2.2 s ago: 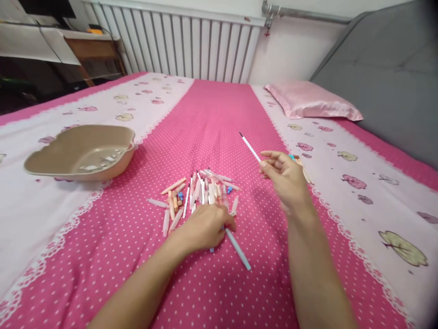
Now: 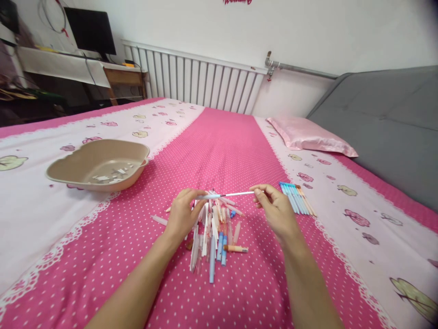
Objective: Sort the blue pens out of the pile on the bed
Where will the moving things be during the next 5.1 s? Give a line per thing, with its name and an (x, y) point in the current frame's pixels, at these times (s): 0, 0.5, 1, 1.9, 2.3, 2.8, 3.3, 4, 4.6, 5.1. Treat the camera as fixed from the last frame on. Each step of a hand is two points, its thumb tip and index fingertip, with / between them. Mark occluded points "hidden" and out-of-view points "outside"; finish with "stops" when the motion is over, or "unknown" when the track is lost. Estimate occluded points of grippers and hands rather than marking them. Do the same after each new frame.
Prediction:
pale blue pen barrel: (208, 196) (210, 199) (215, 200) (202, 188) (200, 185) (202, 186) (212, 195) (217, 204) stops
white pen refill: (237, 194) (235, 194) (234, 193) (209, 176) (205, 174) (206, 174) (220, 184) (231, 197) hidden hidden
blue pen upper tube: (220, 247) (220, 247) (220, 247) (220, 247) (220, 247) (219, 246) (237, 200) (248, 190) (242, 192) (241, 193)
left hand: (206, 199)/(207, 195) (208, 202)/(209, 198) (214, 204)/(214, 199) (203, 195)/(202, 191) (201, 194)/(200, 190) (202, 195)/(201, 191) (211, 202)/(211, 197) (216, 210)/(219, 206) stops
right hand: (256, 189)/(251, 189) (249, 191)/(250, 187) (242, 191)/(247, 189) (227, 207)/(225, 204) (224, 244)/(225, 244) (220, 253)/(223, 242) (237, 199)/(240, 196) (250, 188)/(254, 184) (243, 192)/(247, 186) (241, 193)/(245, 187)

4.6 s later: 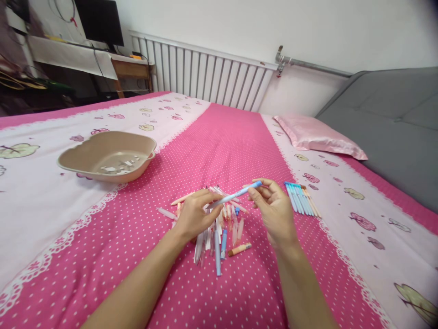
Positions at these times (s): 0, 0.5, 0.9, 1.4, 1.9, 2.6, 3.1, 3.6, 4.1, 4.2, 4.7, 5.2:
pale blue pen barrel: (223, 200) (223, 201) (225, 202) (226, 202) (227, 203) (229, 207) (230, 210) (228, 207) (230, 210) stops
left hand: (221, 205)/(225, 202) (222, 206)/(226, 201) (223, 207)/(227, 202) (223, 208)/(230, 203) (224, 208)/(232, 203) (226, 214)/(231, 219) (232, 219)/(231, 219) (229, 215)/(230, 220) (231, 218)/(232, 222) (232, 220)/(232, 221) (230, 218)/(231, 223) (234, 222)/(231, 221)
right hand: (250, 188)/(254, 183) (247, 189)/(251, 183) (242, 192)/(247, 184) (241, 195)/(245, 183) (239, 196)/(244, 185) (239, 198)/(242, 183) (237, 199)/(241, 186) (242, 198)/(238, 179) (237, 201)/(238, 186) (236, 202)/(237, 186) (241, 202)/(237, 178) (234, 205)/(236, 187)

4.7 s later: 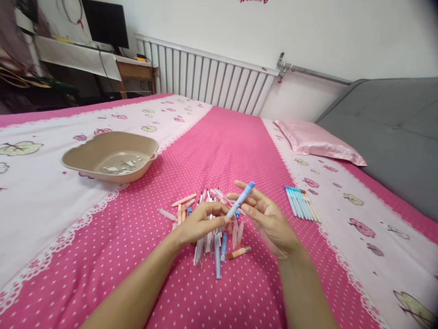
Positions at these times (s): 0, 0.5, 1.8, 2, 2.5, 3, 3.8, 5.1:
blue pen upper tube: (245, 193) (245, 196) (243, 193) (242, 193) (234, 185) (233, 185) (237, 203) (245, 205)
small blue pen topper: (237, 215) (237, 215) (237, 215) (237, 215) (237, 215) (237, 216) hidden (258, 195)
left hand: (231, 220)/(232, 226) (235, 224)/(232, 224) (236, 226)/(232, 226) (236, 226)/(228, 225) (232, 215)/(229, 214) (233, 216)/(229, 213) (233, 221)/(231, 217) (234, 223)/(232, 219)
right hand: (243, 205)/(239, 181) (236, 207)/(238, 190) (237, 208)/(233, 192) (235, 208)/(232, 193) (242, 203)/(240, 198) (238, 210)/(239, 208) (240, 202)/(240, 197) (259, 203)/(264, 192)

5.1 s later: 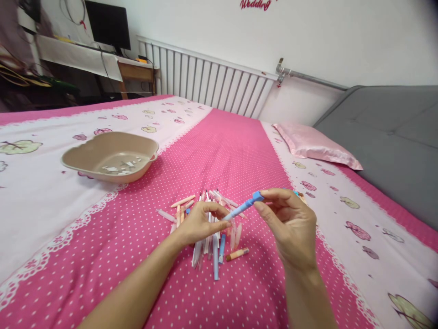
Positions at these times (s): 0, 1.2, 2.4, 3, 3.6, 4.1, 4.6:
pale blue pen barrel: (230, 216) (223, 201) (217, 196) (215, 196) (252, 188) (288, 199) (285, 205)
blue pen upper tube: (244, 207) (225, 183) (214, 175) (214, 175) (250, 167) (288, 185) (283, 194)
small blue pen topper: (257, 196) (227, 169) (212, 161) (212, 162) (249, 154) (288, 176) (283, 188)
left hand: (232, 224)/(231, 221) (227, 211)/(228, 209) (222, 206)/(221, 204) (223, 206)/(216, 207) (224, 204)/(219, 199) stops
right hand: (258, 204)/(262, 194) (244, 203)/(245, 193) (217, 217)/(219, 215) (216, 216)/(219, 213) (252, 197)/(254, 199) (289, 209)/(290, 210) (288, 214)/(288, 213)

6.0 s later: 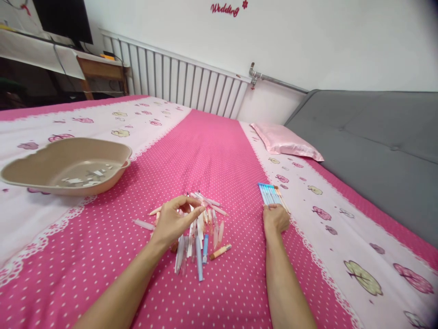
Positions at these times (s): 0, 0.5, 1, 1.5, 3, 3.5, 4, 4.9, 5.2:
pale blue pen barrel: (265, 199) (266, 210) stops
left hand: (202, 208)/(199, 207) (177, 239)/(176, 233) outside outside outside outside outside outside (117, 283)/(132, 260)
right hand: (266, 205)/(270, 206) (272, 220)/(280, 215) (306, 328)/(317, 301) outside/(319, 310) unknown

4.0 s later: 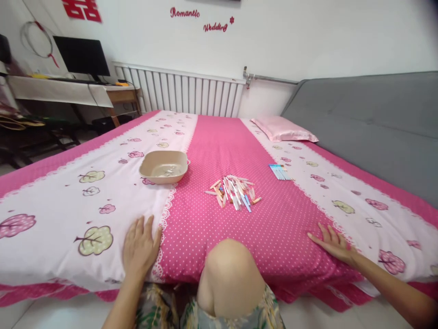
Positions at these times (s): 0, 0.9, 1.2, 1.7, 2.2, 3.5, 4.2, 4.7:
pale blue pen barrel: (246, 202) (246, 202) (248, 203) (220, 196) (207, 177) (213, 186) (215, 187) (218, 188)
white pen refill: hidden hidden hidden hidden hidden (238, 166) (248, 167) (244, 170)
left hand: (160, 227)/(151, 216) (174, 216)/(169, 212) (219, 203)/(220, 196) (222, 198)/(222, 194) (214, 178)/(214, 179) (216, 187)/(214, 191) (219, 188)/(217, 191) (220, 190)/(218, 190)
right hand: (310, 232)/(321, 223) (256, 211)/(259, 207) (254, 207)/(252, 206) (226, 189)/(222, 191) (229, 185)/(225, 185) (244, 170)/(242, 172) (252, 164)/(250, 165) (248, 169)/(244, 169)

